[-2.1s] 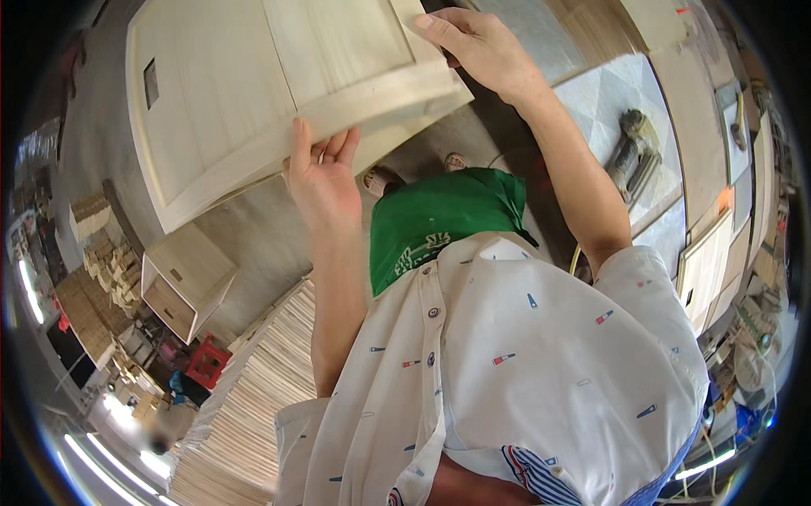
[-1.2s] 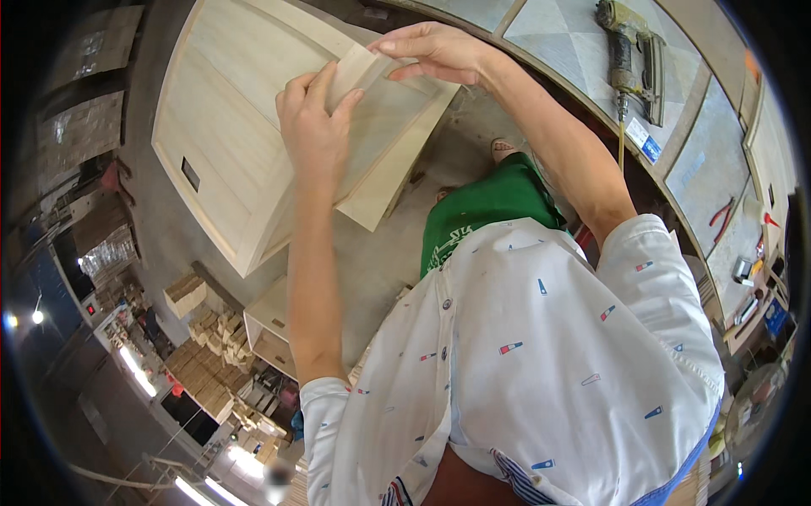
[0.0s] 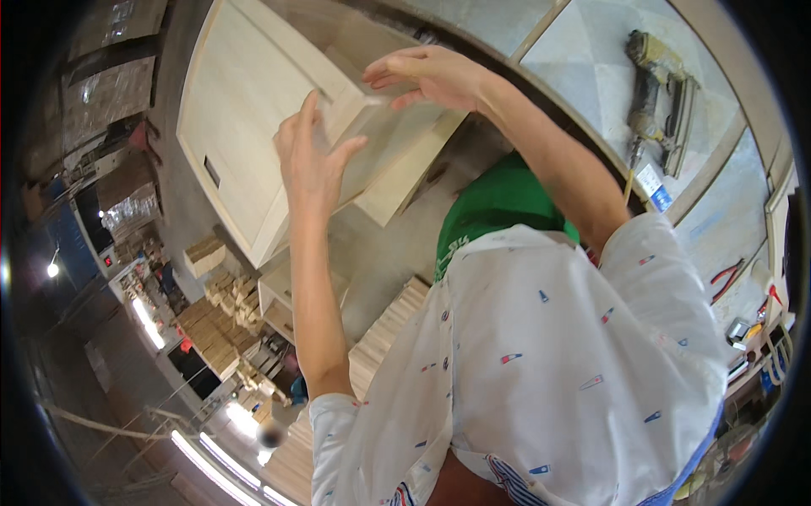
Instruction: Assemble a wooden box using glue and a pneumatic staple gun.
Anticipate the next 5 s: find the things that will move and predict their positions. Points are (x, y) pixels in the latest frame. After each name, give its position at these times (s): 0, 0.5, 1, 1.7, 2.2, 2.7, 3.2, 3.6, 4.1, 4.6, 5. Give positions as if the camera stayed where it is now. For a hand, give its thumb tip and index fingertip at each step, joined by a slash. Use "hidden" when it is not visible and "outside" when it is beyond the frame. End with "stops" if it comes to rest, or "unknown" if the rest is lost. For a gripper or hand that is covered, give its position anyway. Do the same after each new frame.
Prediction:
left hand: (353, 132)/(329, 106) (475, 80)/(469, 69) (460, 103)/(458, 101) (456, 153)/(459, 148) (439, 153)/(440, 155) (451, 162)/(447, 164) (450, 164)/(445, 167) (343, 164)/(320, 141) (348, 139)/(327, 111) stops
right hand: (386, 60)/(370, 74) (467, 62)/(439, 57) (469, 97)/(459, 68) (473, 89)/(438, 85) (457, 151)/(435, 112) (463, 155)/(435, 113) (457, 156)/(451, 126) (407, 81)/(404, 87) (364, 96)/(360, 104) (361, 100)/(359, 108) (363, 93)/(359, 107)

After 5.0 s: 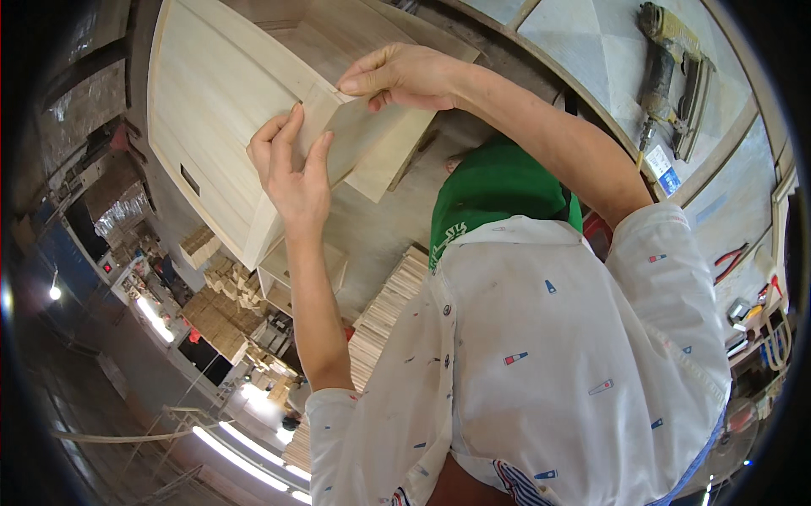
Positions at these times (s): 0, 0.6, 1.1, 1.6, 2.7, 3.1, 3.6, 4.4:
light wooden box with handle cutouts: (289, 108) (278, 104) (270, 105) (286, 104) (293, 113) (297, 104) (294, 102) (300, 106)
yellow pneumatic staple gun with air hose: (673, 76) (673, 76) (673, 76) (673, 76) (681, 75) (538, 195) (353, 302) (376, 280)
left hand: (329, 136)/(302, 109) (322, 139)/(293, 112) (321, 135)/(289, 112) (327, 126)/(301, 104) (343, 101)/(313, 81) (347, 87)/(321, 69) (354, 87)/(323, 61) (363, 79)/(333, 53)
right hand: (340, 83)/(338, 97) (335, 91)/(329, 102) (319, 98)/(322, 107) (330, 85)/(336, 96) (666, 50)/(684, 57) (533, 117)/(576, 86) (304, 210)/(353, 173) (318, 190)/(365, 135)

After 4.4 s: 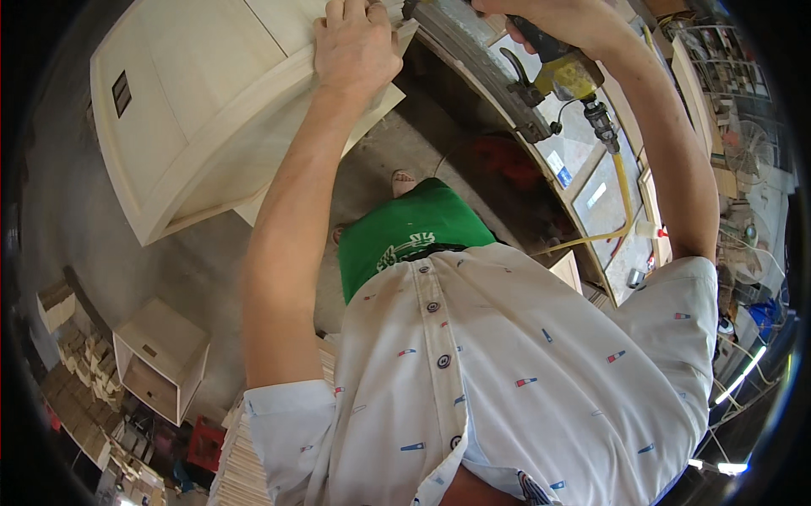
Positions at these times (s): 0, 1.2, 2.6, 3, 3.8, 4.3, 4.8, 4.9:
light wooden box with handle cutouts: (234, 101) (218, 169) (181, 212) (180, 218) (176, 179) (171, 162) (175, 157) (176, 154)
yellow pneumatic staple gun with air hose: (513, 53) (353, 114) (102, 397) (104, 387) (117, 351) (115, 350) (115, 345) (115, 341)
left hand: (389, 33)/(378, 8) (172, 237)/(148, 198) (174, 211)/(156, 190) (172, 210)/(154, 193) (168, 214)/(155, 178) (165, 217)/(152, 182) (166, 218)/(152, 184) unknown
right hand: (479, 1)/(488, 6) (446, 26)/(466, 34) (113, 282)/(135, 260) (113, 268)/(132, 238) (171, 196)/(202, 162) (201, 160)/(267, 120) (201, 150)/(271, 92) (205, 149)/(268, 91)

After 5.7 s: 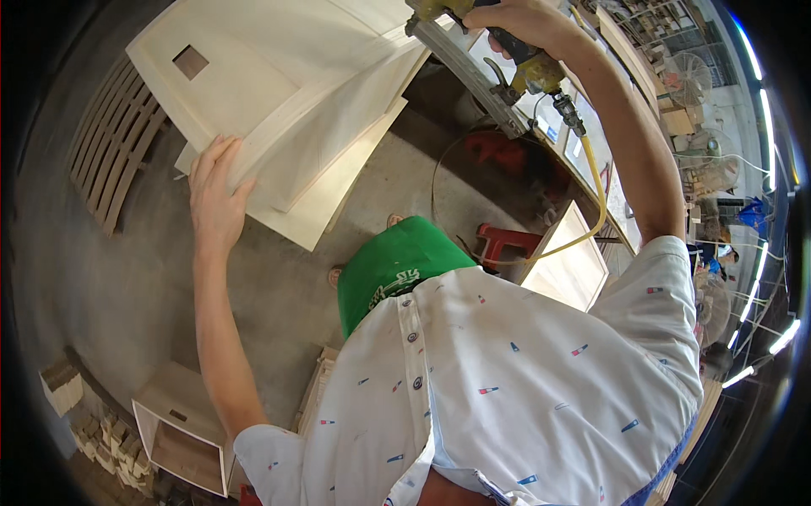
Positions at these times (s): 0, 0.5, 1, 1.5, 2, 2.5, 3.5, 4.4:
light wooden box with handle cutouts: (279, 89) (274, 90) (282, 99) (286, 95) (292, 71) (292, 64) (276, 76) (157, 324)
yellow pneumatic staple gun with air hose: (488, 53) (481, 48) (496, 58) (538, 64) (517, 71) (522, 78) stops
left hand: (245, 181)/(237, 140) (241, 187)/(234, 143) (244, 182)/(237, 139) (231, 184)/(212, 158) (209, 161)/(203, 174) (218, 156)/(219, 169) (328, 66)/(291, 78) (260, 433)/(250, 430)
right hand: (467, 21)/(482, 20) (461, 21)/(474, 21) (489, 27)/(496, 29) (535, 62)/(537, 63) (513, 72)/(519, 64) (508, 3)/(511, 0) (212, 39)/(225, 7) unknown

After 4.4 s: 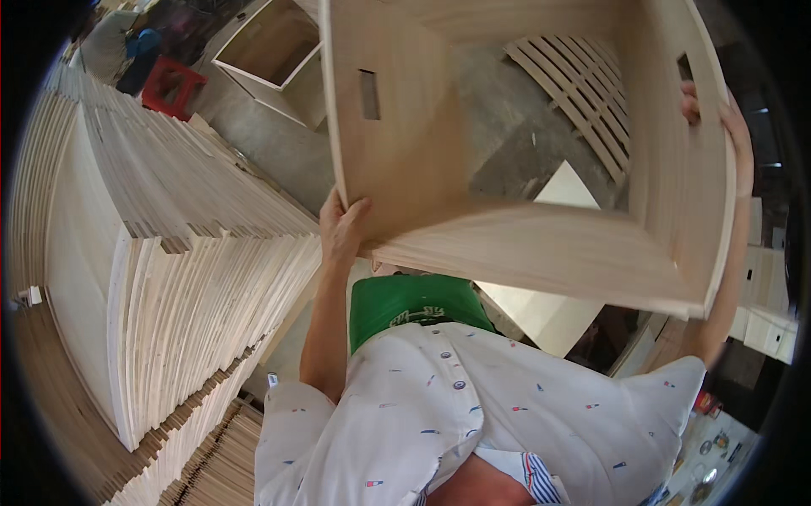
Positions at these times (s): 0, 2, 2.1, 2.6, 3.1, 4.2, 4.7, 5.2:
light wooden box with handle cutouts: (526, 158) (261, 0) (261, 0) (261, 0) hidden hidden hidden hidden
left hand: (361, 205)/(358, 188) (373, 224)/(371, 228) (397, 245)/(395, 251) (416, 267)/(418, 266) (442, 321)/(443, 318) (465, 399)/(464, 395) (470, 394)/(468, 390) (484, 381)/(484, 375)
right hand: (707, 90)/(680, 73) outside (401, 16)/(402, 14) (350, 235)/(356, 230) (340, 269)/(339, 261) (374, 420)/(374, 416) (368, 416)/(366, 412) (371, 399)/(375, 393)

